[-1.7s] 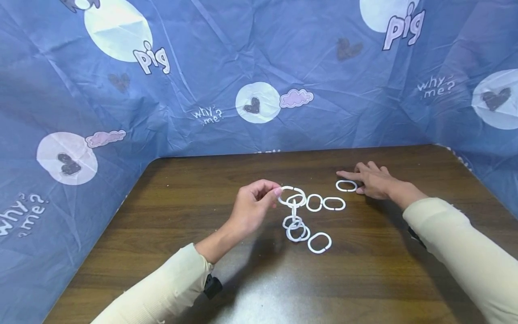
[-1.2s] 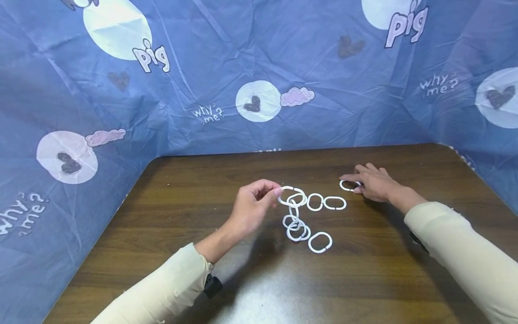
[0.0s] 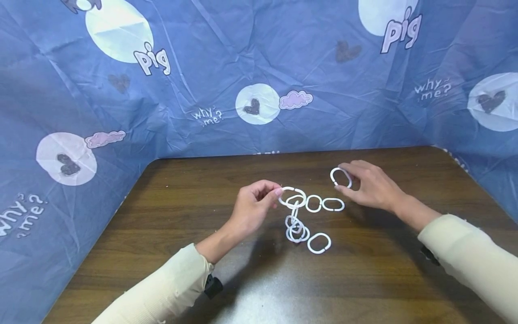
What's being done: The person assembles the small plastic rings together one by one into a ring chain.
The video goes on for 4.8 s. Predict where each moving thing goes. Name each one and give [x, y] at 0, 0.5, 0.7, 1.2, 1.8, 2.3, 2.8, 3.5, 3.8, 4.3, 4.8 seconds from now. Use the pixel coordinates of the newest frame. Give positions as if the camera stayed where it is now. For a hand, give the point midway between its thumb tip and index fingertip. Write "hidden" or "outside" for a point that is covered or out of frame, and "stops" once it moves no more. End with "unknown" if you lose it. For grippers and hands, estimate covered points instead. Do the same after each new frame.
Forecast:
white plastic ring: [341, 178] [330, 182] [327, 182] [317, 187] [308, 191] [305, 199] [301, 204] [304, 201] [301, 200] [298, 191] hidden
left hand: [279, 190] [282, 191] [283, 191] [287, 193] [287, 196] [288, 194] [281, 192] [289, 195] [286, 195] [284, 193] [282, 194]
right hand: [331, 180] [321, 183] [317, 184] [307, 188] [301, 194] [299, 201] [302, 209] [301, 200] [302, 197] [327, 185] [335, 190]

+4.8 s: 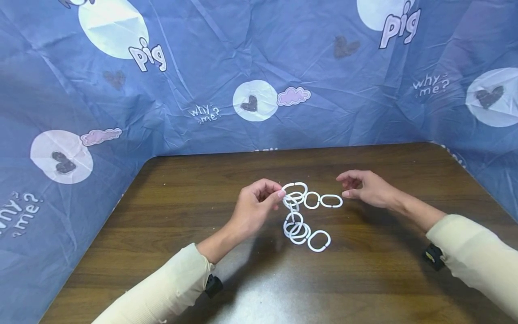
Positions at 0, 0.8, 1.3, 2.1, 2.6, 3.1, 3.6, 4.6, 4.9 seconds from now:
white plastic ring: [331, 201] [331, 201] [331, 201] [330, 203] [331, 201] [332, 190] [328, 176] [312, 177] [308, 179]
left hand: [280, 192] [281, 193] [280, 192] [279, 193] [280, 194] [282, 193] [283, 194] [290, 195] [291, 196]
right hand: [333, 187] [327, 197] [325, 197] [325, 201] [324, 198] [326, 188] [323, 175] [308, 176] [305, 177]

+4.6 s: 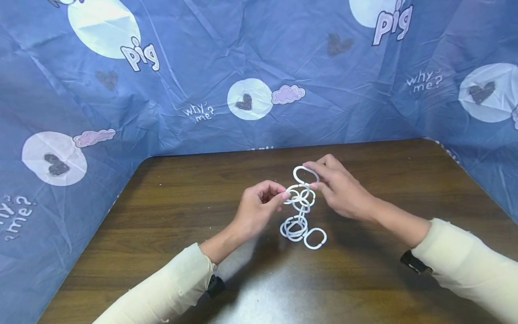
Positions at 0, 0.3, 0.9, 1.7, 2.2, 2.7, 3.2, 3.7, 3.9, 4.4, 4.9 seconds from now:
white plastic ring: [306, 176] [302, 177] [298, 184] [305, 199] [309, 196] [303, 197] [291, 188] hidden hidden hidden hidden
right hand: [302, 174] [299, 176] [294, 184] [302, 198] [305, 194] [300, 197] [307, 188] [306, 216] [305, 225] [304, 235] [306, 234]

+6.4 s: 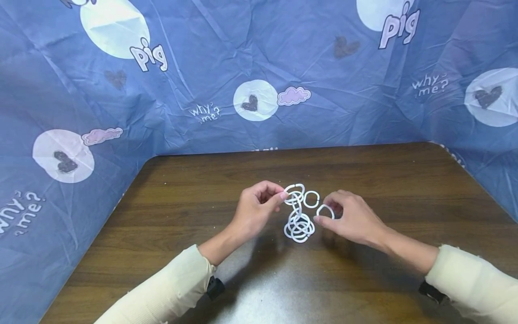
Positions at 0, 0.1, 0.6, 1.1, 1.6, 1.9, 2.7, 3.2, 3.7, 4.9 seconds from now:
white plastic ring: [325, 214] [326, 209] [330, 194] [329, 182] [318, 177] [308, 181] [305, 191] [308, 191] [301, 200] [295, 197]
right hand: [314, 211] [316, 205] [320, 189] [320, 176] [312, 172] [303, 176] [299, 184] [302, 183] [296, 198] [314, 188]

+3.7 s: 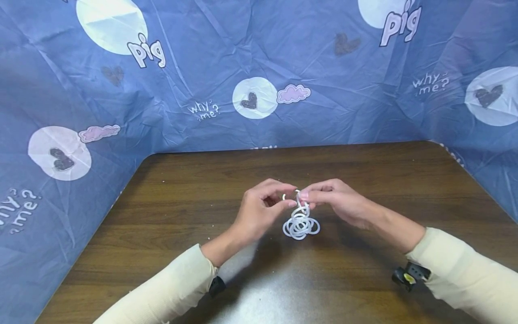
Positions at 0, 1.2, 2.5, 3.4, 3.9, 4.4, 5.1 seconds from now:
white plastic ring: [311, 198] [311, 198] [310, 197] [315, 186] [321, 178] [314, 185] [309, 192]
right hand: [296, 197] [314, 186] [301, 194] [306, 182] [314, 173] [309, 181] [305, 187]

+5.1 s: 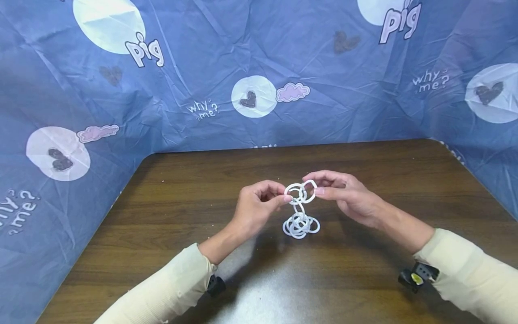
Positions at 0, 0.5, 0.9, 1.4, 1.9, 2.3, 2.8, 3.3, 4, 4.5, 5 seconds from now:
white plastic ring: [308, 191] [300, 204] [301, 205] [306, 185] [302, 188] [296, 190] [295, 190] stops
right hand: [304, 186] [301, 199] [303, 201] [310, 184] [305, 187] [300, 190] [299, 190] [308, 179] [303, 184] [294, 192] [294, 191]

